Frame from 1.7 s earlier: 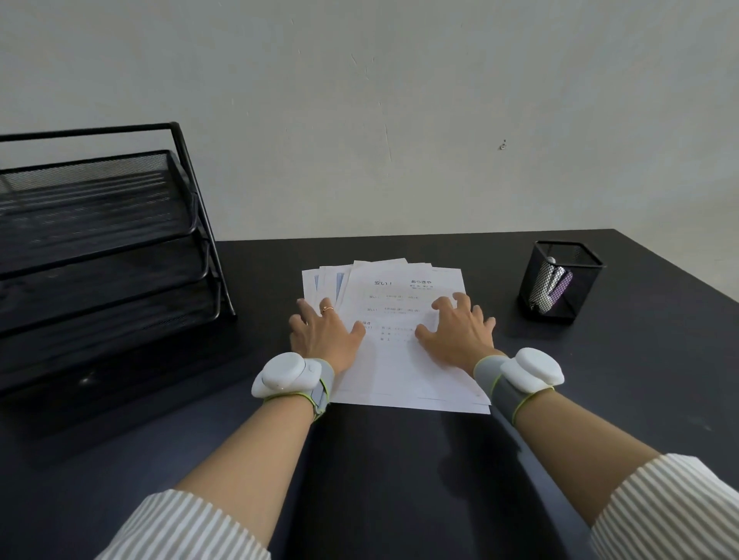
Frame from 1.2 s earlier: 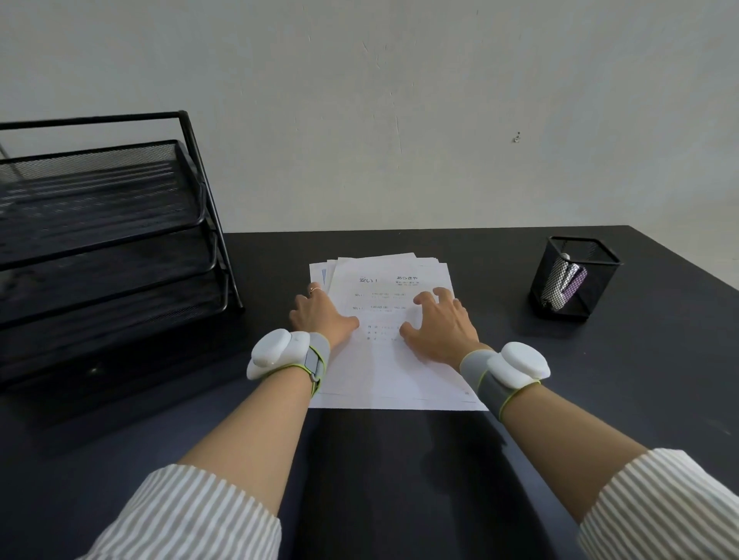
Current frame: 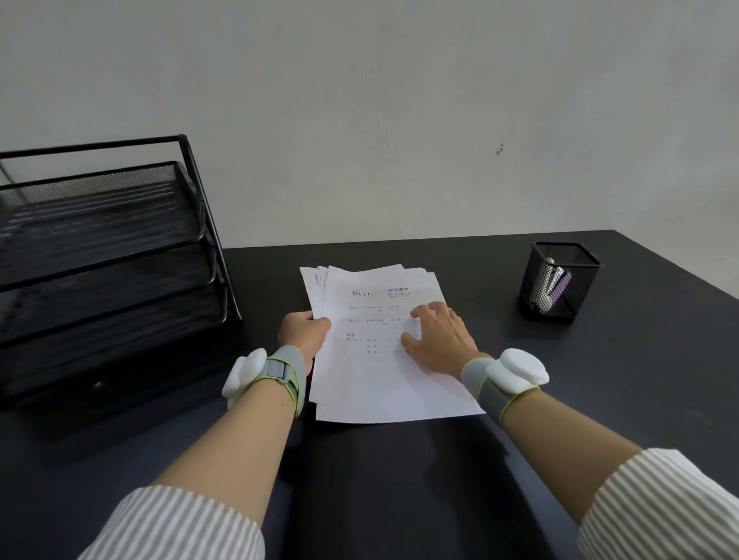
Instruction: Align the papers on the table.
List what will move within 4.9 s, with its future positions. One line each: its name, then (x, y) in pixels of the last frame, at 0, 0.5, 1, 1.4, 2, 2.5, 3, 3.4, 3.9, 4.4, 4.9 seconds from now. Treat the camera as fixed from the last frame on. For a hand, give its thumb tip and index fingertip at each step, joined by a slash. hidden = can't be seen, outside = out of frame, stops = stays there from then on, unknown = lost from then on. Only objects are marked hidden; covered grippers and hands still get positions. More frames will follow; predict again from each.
stack of white printed papers: (383, 338) (383, 332) (385, 290) (383, 230) (384, 231) (385, 241) (382, 239) (382, 239) (382, 236) (383, 240) (387, 243)
left hand: (323, 331)/(335, 324) (320, 328)/(333, 316) (313, 290)/(312, 273) (304, 250)/(306, 233) (306, 265)/(306, 244) (313, 276)/(312, 261) (311, 273)/(311, 261) (315, 275)/(309, 260) (310, 247)/(301, 232) (301, 198)/(259, 135) (292, 166)/(305, 103)
right hand: (404, 333)/(414, 312) (429, 321)/(437, 299) (457, 276)/(448, 270) (468, 228)/(466, 212) (466, 235)/(466, 226) (459, 254)/(454, 240) (457, 254)/(451, 241) (453, 258)/(453, 241) (456, 253)/(453, 235) (459, 259)/(454, 241) (459, 260)/(454, 242)

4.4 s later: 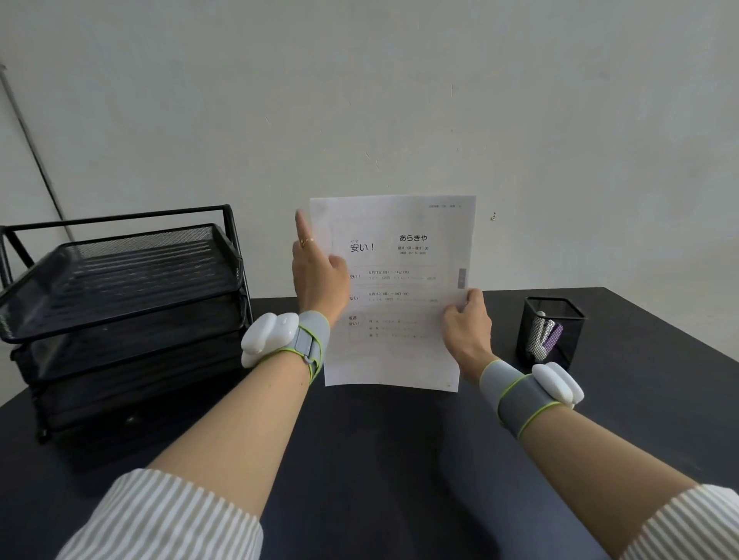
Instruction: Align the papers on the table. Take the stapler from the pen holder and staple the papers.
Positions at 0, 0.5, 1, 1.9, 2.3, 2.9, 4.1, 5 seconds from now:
stack of white printed papers: (393, 293) (396, 296) (395, 294) (400, 311) (406, 345) (427, 374) (455, 375) (464, 372)
left hand: (325, 258)/(295, 209) (320, 233)/(333, 187) (313, 212)/(330, 188) (319, 203)/(333, 188) (334, 242)/(347, 229) (362, 298)/(372, 291) (397, 299)/(403, 294) (406, 293)/(414, 287)
right hand: (458, 310)/(453, 295) (458, 311)/(454, 296) (461, 310)/(455, 297) (470, 317)/(462, 298) (471, 343)/(468, 329) (484, 362)/(487, 346) (545, 308)/(550, 300) (548, 310)/(552, 306)

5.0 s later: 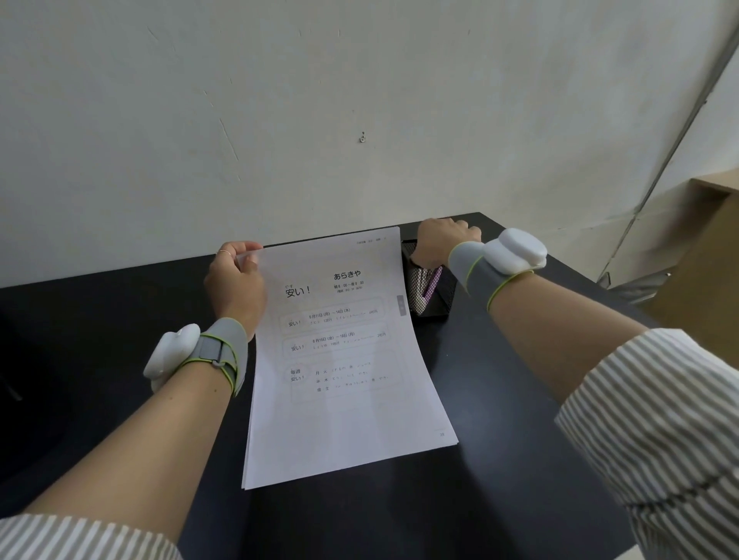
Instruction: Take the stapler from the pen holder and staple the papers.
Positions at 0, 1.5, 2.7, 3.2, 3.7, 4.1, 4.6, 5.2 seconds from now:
stack of white printed papers: (337, 346) (339, 350) (339, 350) (340, 351) (341, 351) (340, 352) (337, 350) (291, 370)
small purple and white stapler: (425, 286) (425, 286) (425, 286) (424, 286) (424, 286) (424, 271) (417, 202) (351, 223)
left hand: (248, 257)/(258, 247) (253, 263)/(264, 252) (253, 264)/(264, 253) (251, 262)/(264, 252) (250, 261)/(263, 251) (250, 260)/(261, 251) (233, 257)/(246, 245) (168, 284)/(181, 274)
right hand: (426, 255)/(430, 248) (429, 249)/(432, 248) (421, 253)/(433, 263) unknown

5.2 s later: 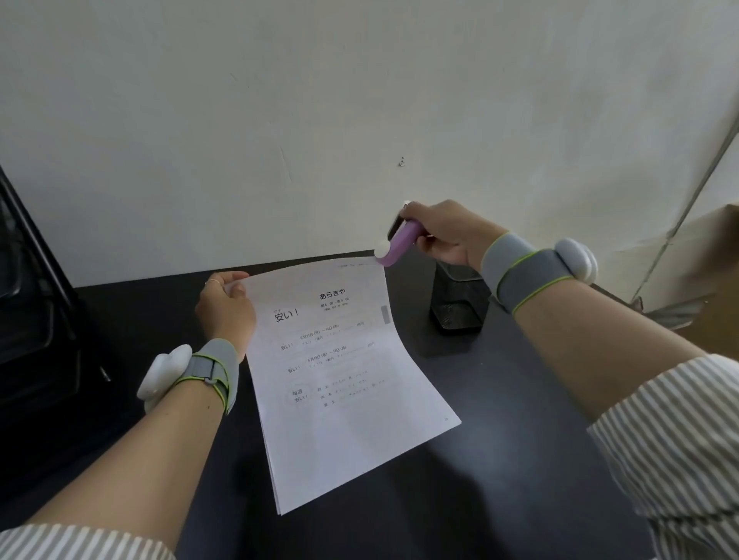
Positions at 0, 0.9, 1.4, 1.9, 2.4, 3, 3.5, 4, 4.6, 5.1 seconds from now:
stack of white printed papers: (335, 369) (331, 378) (328, 378) (329, 378) (328, 376) (330, 376) (327, 376) (326, 374) (324, 371) (320, 362)
small purple and white stapler: (397, 238) (389, 291) (367, 272) (374, 240) (374, 227) (358, 242) (358, 245) (358, 247) (356, 248) (349, 244)
left hand: (234, 286)/(245, 277) (235, 295)/(246, 286) (230, 298)/(240, 289) (233, 297)/(245, 286) (241, 294)/(253, 286) (248, 290)/(259, 283) (248, 290)/(259, 283) (249, 290)/(258, 282) (252, 287)/(262, 279) (250, 280)/(260, 274)
right hand: (401, 214)/(408, 222) (362, 260)/(373, 287) (350, 270)/(370, 265) (369, 235)/(375, 237) (377, 210)/(387, 200) (348, 218)/(353, 229) (345, 220)/(352, 234) (346, 227)/(354, 241) (344, 228)/(348, 238) (339, 225)/(347, 238)

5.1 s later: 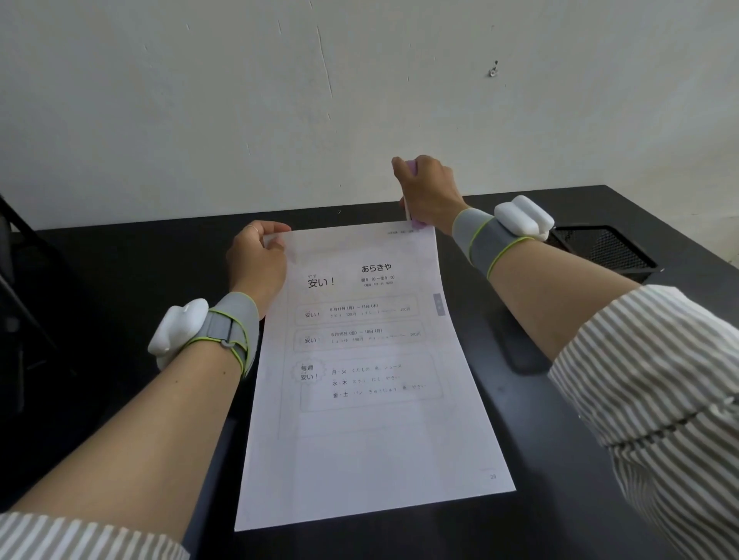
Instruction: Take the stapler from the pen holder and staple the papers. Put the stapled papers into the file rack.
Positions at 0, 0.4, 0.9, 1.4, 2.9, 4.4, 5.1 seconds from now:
stack of white printed papers: (364, 352) (358, 345) (356, 348) (354, 349) (387, 323) (459, 353) (469, 365)
small purple and white stapler: (413, 194) (409, 194) (405, 199) (404, 199) (530, 178) (593, 295) (588, 302)
left hand: (273, 237)/(286, 230) (272, 233)/(285, 224) (272, 233)/(284, 224) (271, 234)/(284, 225) (285, 182)/(304, 167) (353, 210)/(372, 185) (355, 222)/(375, 197)
right hand: (399, 163)/(411, 185) (395, 163)/(400, 183) (396, 166)/(400, 185) (394, 167)/(400, 187) (527, 123)/(512, 153) (585, 250)/(588, 250) (609, 239)/(587, 235)

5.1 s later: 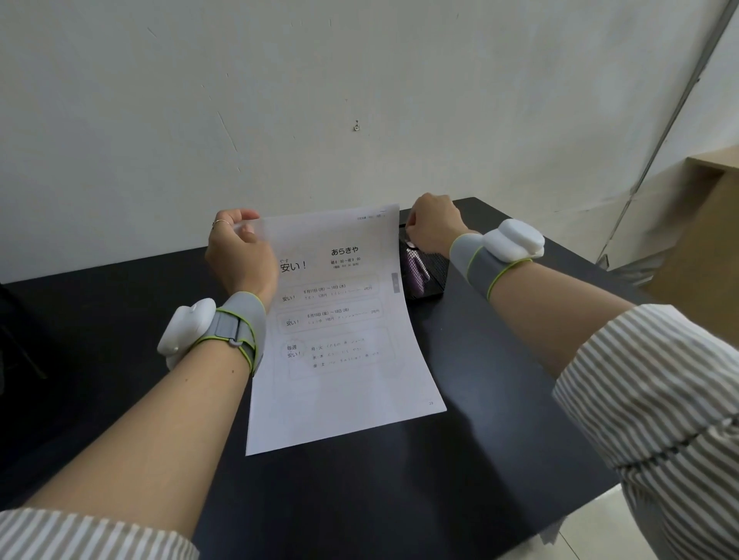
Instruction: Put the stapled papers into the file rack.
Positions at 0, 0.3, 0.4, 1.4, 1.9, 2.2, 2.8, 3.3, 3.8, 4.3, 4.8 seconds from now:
stack of white printed papers: (335, 320) (333, 324) (331, 324) (232, 347) (135, 459) outside outside outside outside outside outside
left hand: (235, 231)/(249, 215) (225, 234)/(238, 216) (215, 235)/(229, 216) (67, 264)/(90, 290) outside outside outside outside outside outside outside
right hand: (423, 227)/(416, 227) (411, 211)/(398, 207) (399, 207)/(387, 198) (291, 268)/(280, 266) (177, 347)/(175, 353) (65, 423)/(54, 432) outside outside outside outside outside

